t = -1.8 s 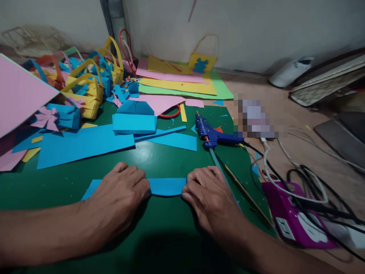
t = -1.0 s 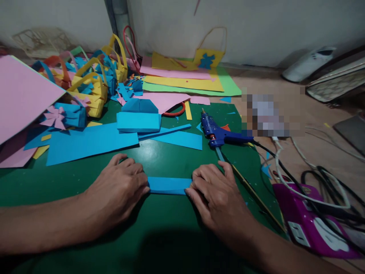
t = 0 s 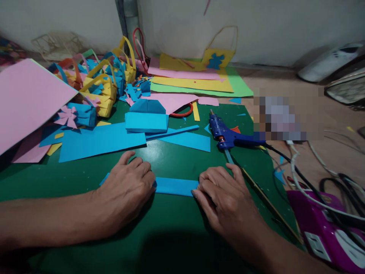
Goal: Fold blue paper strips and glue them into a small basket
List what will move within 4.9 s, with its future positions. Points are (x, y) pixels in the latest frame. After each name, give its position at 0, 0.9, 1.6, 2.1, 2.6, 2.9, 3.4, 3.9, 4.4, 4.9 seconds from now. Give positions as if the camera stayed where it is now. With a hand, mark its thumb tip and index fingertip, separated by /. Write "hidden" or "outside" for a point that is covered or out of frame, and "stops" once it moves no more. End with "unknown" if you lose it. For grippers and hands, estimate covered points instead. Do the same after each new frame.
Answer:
folded blue paper strip: (173, 186) (174, 187) (174, 186) (176, 186) (176, 187) (176, 188) (177, 186) (168, 186) (161, 186) (157, 184)
left hand: (153, 179)/(145, 187) (151, 178)/(146, 186) (150, 180)/(145, 187) (151, 187)/(170, 184) (151, 194)/(170, 188) (152, 191)/(170, 187) (160, 187)/(173, 182) (144, 191)/(144, 196) (142, 190)/(140, 193) (129, 179)/(125, 187)
right hand: (199, 184)/(199, 195) (202, 185)/(200, 194) (202, 185)/(200, 191) (193, 200)/(172, 185) (208, 208)/(191, 191) (224, 211)/(207, 194) (186, 187)/(185, 186) (192, 186)/(193, 195) (171, 187)/(175, 196) (171, 181)/(176, 192)

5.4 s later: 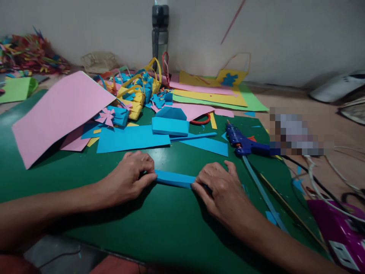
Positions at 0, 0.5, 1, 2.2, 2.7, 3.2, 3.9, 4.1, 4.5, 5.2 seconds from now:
folded blue paper strip: (181, 180) (181, 181) (182, 181) (184, 182) (185, 182) (185, 182) (186, 182) (186, 182) (184, 184) (209, 189)
left hand: (156, 172)/(150, 180) (155, 172)/(151, 179) (154, 173)/(150, 179) (154, 173)/(151, 178) (155, 172)/(151, 176) (154, 173)/(160, 170) (159, 185)/(177, 182) (143, 183)/(160, 179) (142, 186)/(157, 180) (190, 214)/(195, 192)
right hand: (194, 180)/(198, 189) (194, 180)/(198, 189) (195, 179)/(198, 190) (192, 180)/(195, 188) (192, 179)/(195, 188) (194, 179)/(196, 187) (195, 180)/(196, 186) (194, 180)/(196, 187) (194, 179)/(196, 186) (232, 187)/(232, 194)

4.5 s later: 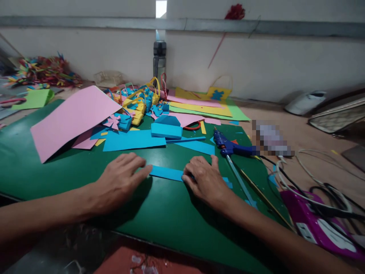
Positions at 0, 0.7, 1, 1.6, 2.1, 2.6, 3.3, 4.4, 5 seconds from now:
folded blue paper strip: (177, 175) (199, 181) (199, 181) (200, 182) (199, 180) (199, 182) (201, 181) (200, 181) (200, 178)
left hand: (143, 175)/(154, 172) (182, 201)/(186, 184) (187, 208)/(189, 182) (200, 226)/(198, 184) (203, 227)/(204, 183) (186, 216)/(183, 189) (195, 218)/(199, 186) (189, 184)/(185, 183) (184, 170)/(177, 178)
right hand: (186, 173)/(187, 179) (217, 179)/(217, 186) (218, 179)/(218, 186) (217, 181)/(216, 186) (214, 184)/(206, 180) (238, 199)/(225, 191) (238, 203)/(228, 197) (222, 188)/(217, 190) (223, 181)/(221, 189)

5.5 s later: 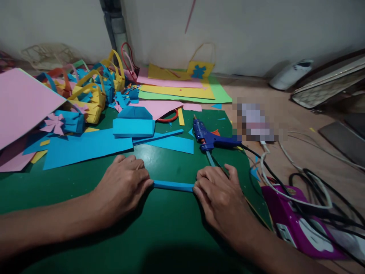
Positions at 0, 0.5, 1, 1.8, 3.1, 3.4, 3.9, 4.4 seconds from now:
left hand: (151, 177)/(143, 187) (152, 177)/(143, 185) (152, 176)/(144, 183) (153, 176)/(144, 184) (152, 186)/(162, 185) stops
right hand: (198, 183)/(196, 192) (198, 181)/(198, 190) (198, 181)/(197, 188) (202, 183)/(199, 188) (203, 199)/(188, 183) (217, 199)/(207, 189) (182, 201)/(177, 193) (215, 199)/(206, 189)

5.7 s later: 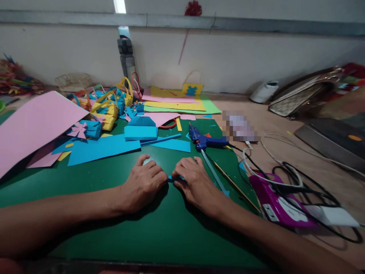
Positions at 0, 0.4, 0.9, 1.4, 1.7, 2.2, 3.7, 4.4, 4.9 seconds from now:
folded blue paper strip: (171, 178) (163, 176) (161, 175) (161, 176) (161, 175) (161, 176) (166, 177) (169, 179) (171, 181)
left hand: (164, 176)/(163, 182) (146, 173)/(143, 178) (143, 168)/(138, 176) (144, 167)/(138, 173) (143, 167)/(138, 173) (143, 167)/(139, 172) (121, 176)/(138, 170) (155, 179)/(155, 181) (161, 177)/(161, 180)
right hand: (177, 180)/(175, 181) (176, 175)/(178, 182) (175, 172)/(178, 181) (175, 173)/(178, 179) (175, 173)/(178, 179) (175, 173)/(178, 179) (178, 172)/(179, 177) (171, 180)/(176, 182) (177, 178)/(174, 180)

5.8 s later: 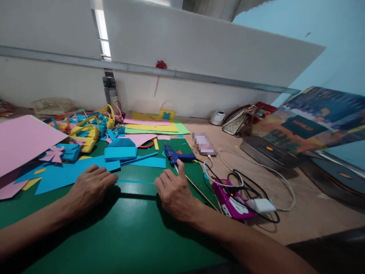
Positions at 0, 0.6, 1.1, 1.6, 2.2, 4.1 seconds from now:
folded blue paper strip: (145, 183) (150, 190) (152, 190) (151, 183) (147, 198) hidden
left hand: (105, 176)/(111, 182) (136, 187)/(137, 193) (134, 190)/(135, 196) (125, 188)/(128, 185) (137, 197)/(139, 201) unknown
right hand: (165, 180)/(162, 186) (164, 187)/(162, 192) (166, 189)/(163, 196) (167, 180)/(164, 189) (154, 192)/(152, 196) (184, 164)/(177, 167)

